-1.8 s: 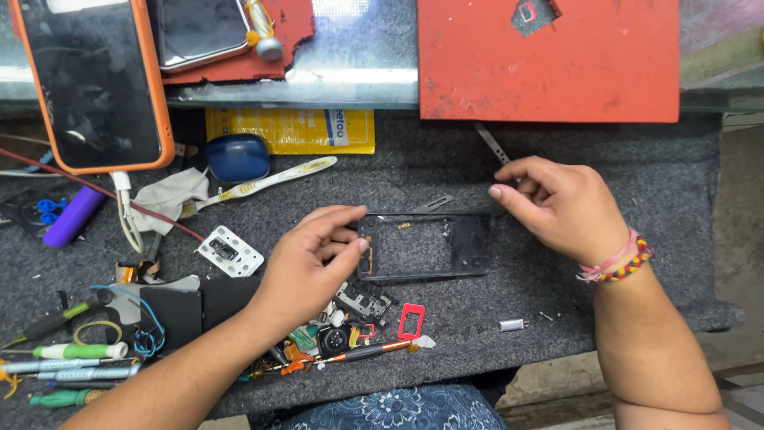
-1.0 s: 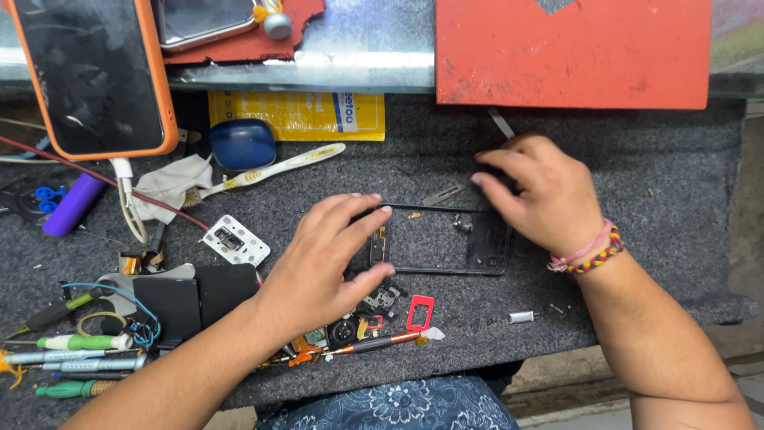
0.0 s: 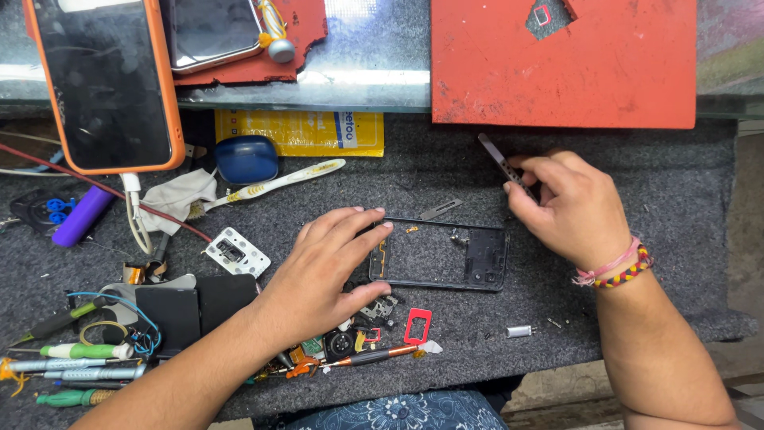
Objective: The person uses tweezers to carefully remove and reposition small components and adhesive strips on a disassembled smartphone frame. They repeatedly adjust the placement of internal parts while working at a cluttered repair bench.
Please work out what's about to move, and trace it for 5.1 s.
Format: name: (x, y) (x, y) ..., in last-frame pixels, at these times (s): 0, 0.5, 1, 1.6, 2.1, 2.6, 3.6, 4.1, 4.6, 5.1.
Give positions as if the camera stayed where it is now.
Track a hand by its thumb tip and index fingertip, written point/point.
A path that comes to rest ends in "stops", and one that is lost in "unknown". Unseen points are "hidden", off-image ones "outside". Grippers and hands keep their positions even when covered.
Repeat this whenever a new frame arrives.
black smartphone frame: (438, 254) (439, 260) (444, 257) (429, 227) (416, 212) (416, 206) (415, 208) (423, 204) (402, 193) (398, 192)
small metal scalpel blade: (442, 208) (442, 208) hidden hidden (454, 244) (414, 260) (410, 255) (405, 262) (418, 261) hidden
left hand: (385, 295)/(389, 226) (383, 290)/(387, 213) (390, 292)/(388, 207) (394, 303)/(385, 239) (400, 297)/(381, 249) (401, 285)/(400, 262) (395, 296)/(393, 226) (395, 287)/(383, 253) (394, 283)/(375, 255) (397, 283)/(376, 254)
right hand: (513, 189)/(517, 166) (469, 204)/(469, 187) (464, 206)/(468, 196) (465, 249)/(466, 237) (458, 247)/(454, 232) (432, 265)/(420, 259) (423, 265)/(415, 251) (419, 271)/(412, 259) (437, 271)/(427, 259) (439, 262)/(441, 252)

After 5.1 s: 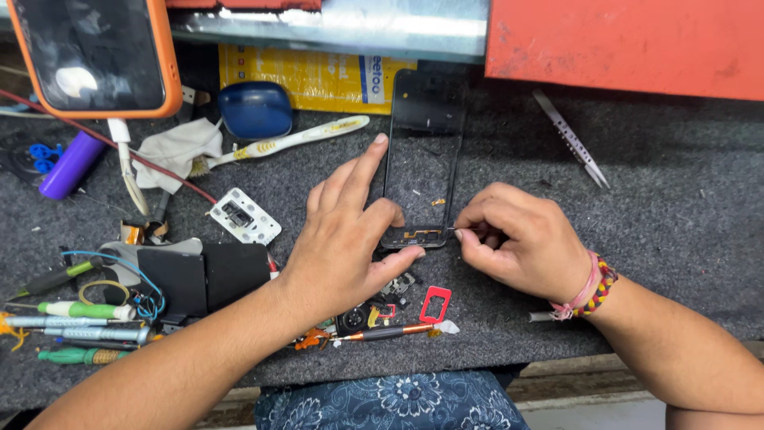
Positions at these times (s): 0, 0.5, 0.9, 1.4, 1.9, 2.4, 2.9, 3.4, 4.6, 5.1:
black smartphone frame: (423, 159) (414, 167) (420, 221) (407, 242) (395, 231) (400, 231) (398, 229) (399, 229) (370, 283) (373, 284)
left hand: (416, 258)/(394, 226) (415, 273)/(409, 236) (415, 344)/(439, 330) (399, 288)/(420, 213) (402, 275)/(386, 181) (409, 278)/(389, 191) (411, 275)/(389, 190) (415, 275)/(398, 190) (408, 243)/(417, 239) (409, 243)/(419, 244)
right hand: (462, 238)/(465, 227) (472, 213)/(474, 206) (473, 219)/(472, 213) (487, 213)/(485, 205) (505, 185)/(508, 179) (472, 205)/(470, 194) (471, 204)/(470, 192) (470, 202)/(470, 196) (444, 237)/(444, 226) (440, 238)/(439, 228)

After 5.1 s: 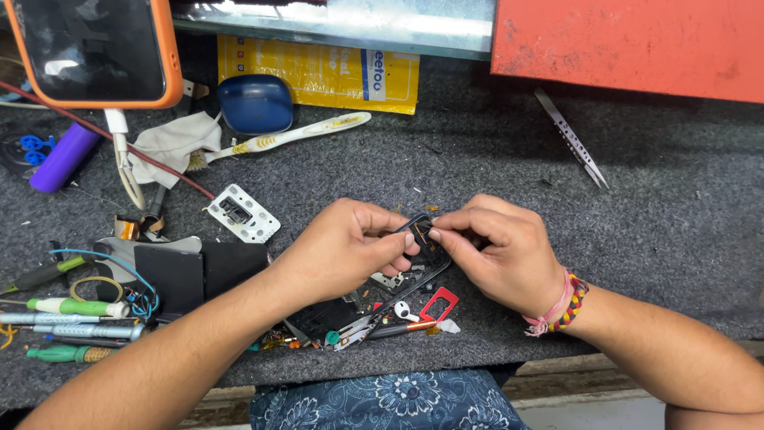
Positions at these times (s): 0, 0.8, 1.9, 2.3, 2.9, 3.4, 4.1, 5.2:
left hand: (408, 241)/(418, 241) (412, 242)/(423, 241) (411, 244)/(424, 241) (410, 243)/(423, 242) (410, 245)/(424, 243) (411, 243)/(421, 245) (409, 247)/(421, 248) (414, 256)/(419, 258)
right hand: (440, 236)/(439, 226) (442, 239)/(444, 232) (431, 239)/(431, 234) (439, 240)/(436, 234) (439, 238)/(443, 234) (436, 240)/(440, 230) (441, 239)/(438, 234) (446, 256)/(444, 243)

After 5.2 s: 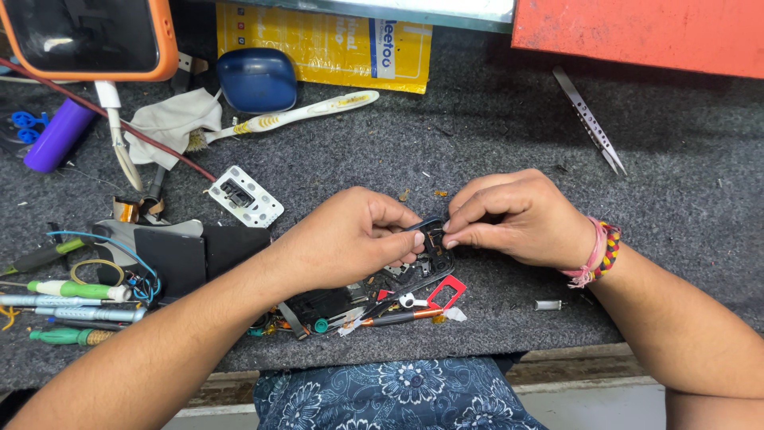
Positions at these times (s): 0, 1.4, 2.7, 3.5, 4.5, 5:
metal tweezers: (590, 121) (590, 121) (579, 133) (540, 197) (499, 203) (508, 192)
small metal scalpel blade: hidden (437, 249) (476, 172) stops
left hand: (422, 244)/(426, 246) (426, 239)/(426, 249) (425, 234)/(424, 246) (422, 232)/(422, 245) (423, 235)/(426, 243) (399, 208)/(410, 178)
right hand: (455, 244)/(453, 231) (459, 254)/(456, 246) (575, 133)/(588, 107) (548, 202)/(546, 194) (490, 216)/(502, 196) (488, 200)/(508, 188)

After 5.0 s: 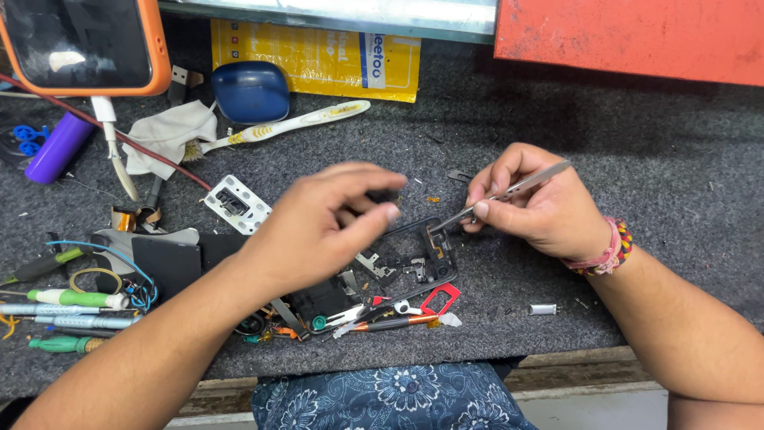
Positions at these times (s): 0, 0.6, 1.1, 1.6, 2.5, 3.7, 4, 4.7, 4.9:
black smartphone frame: (370, 277) (379, 254) (373, 256) (371, 258) stops
metal tweezers: (500, 197) (502, 180) (496, 185) (498, 186) (494, 193) (504, 231) (514, 260) (502, 222) (497, 217)
left hand: (390, 215)/(401, 185) (417, 241)/(433, 222) (417, 242)/(421, 226) (413, 246)/(425, 230) (404, 231)/(421, 208) (402, 233)/(415, 217) stops
right hand: (480, 206)/(499, 193) (484, 180)/(501, 169) (476, 188)/(495, 177) (474, 192)/(493, 180) (470, 202)/(488, 190) (476, 223)/(477, 212) (498, 242)/(492, 228) (467, 235)/(473, 225) (464, 231)/(472, 219)

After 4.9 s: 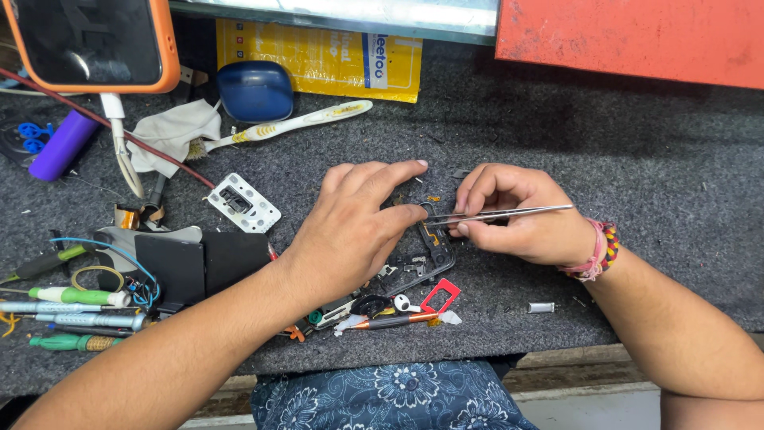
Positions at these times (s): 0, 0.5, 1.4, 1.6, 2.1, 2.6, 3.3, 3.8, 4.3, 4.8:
black smartphone frame: (371, 258) (371, 258) (372, 233) (371, 233) (373, 233) (372, 229) (372, 230) (365, 234) (360, 227) (358, 228)
metal tweezers: (500, 215) (497, 208) (514, 186) (514, 186) (514, 186) (516, 195) (512, 194) (516, 193) (519, 159) (503, 184)
left hand: (404, 233)/(421, 217) (403, 229)/(424, 206) (428, 270)/(428, 175) (428, 270)/(429, 175) (428, 271)/(430, 195) (426, 271)/(432, 191) (425, 272)/(433, 192) (418, 280)/(434, 204) (409, 276)/(433, 206) (408, 279)/(433, 206)
right hand: (467, 229)/(475, 217) (467, 219)/(482, 208) (480, 191)/(496, 183) (480, 192)/(496, 183) (479, 193)/(495, 185) (477, 205)/(489, 196) (476, 203)/(486, 193) (489, 210)/(491, 172) (507, 191)/(513, 146) (481, 196)/(494, 178)

